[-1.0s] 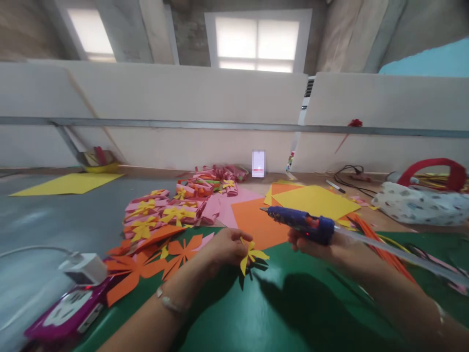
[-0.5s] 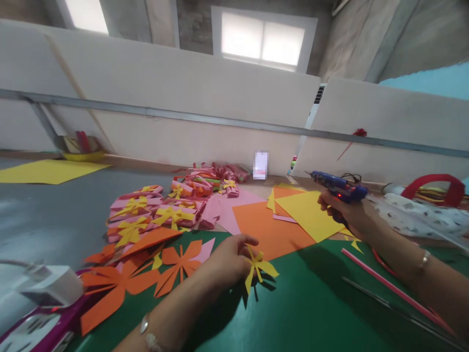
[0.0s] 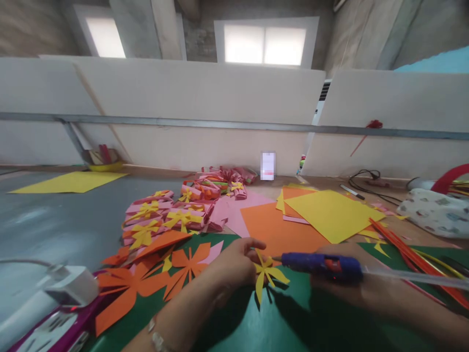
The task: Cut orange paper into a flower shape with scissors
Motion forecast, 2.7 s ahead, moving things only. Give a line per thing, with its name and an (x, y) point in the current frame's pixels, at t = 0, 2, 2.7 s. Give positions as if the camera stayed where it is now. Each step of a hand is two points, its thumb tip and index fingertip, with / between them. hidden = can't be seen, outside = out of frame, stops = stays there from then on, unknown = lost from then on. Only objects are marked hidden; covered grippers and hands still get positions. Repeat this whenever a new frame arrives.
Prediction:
blue hot glue gun: (326, 267) (319, 282) (324, 278)
right hand: (313, 280)/(321, 284) (324, 296)/(327, 299) (326, 294)/(332, 300)

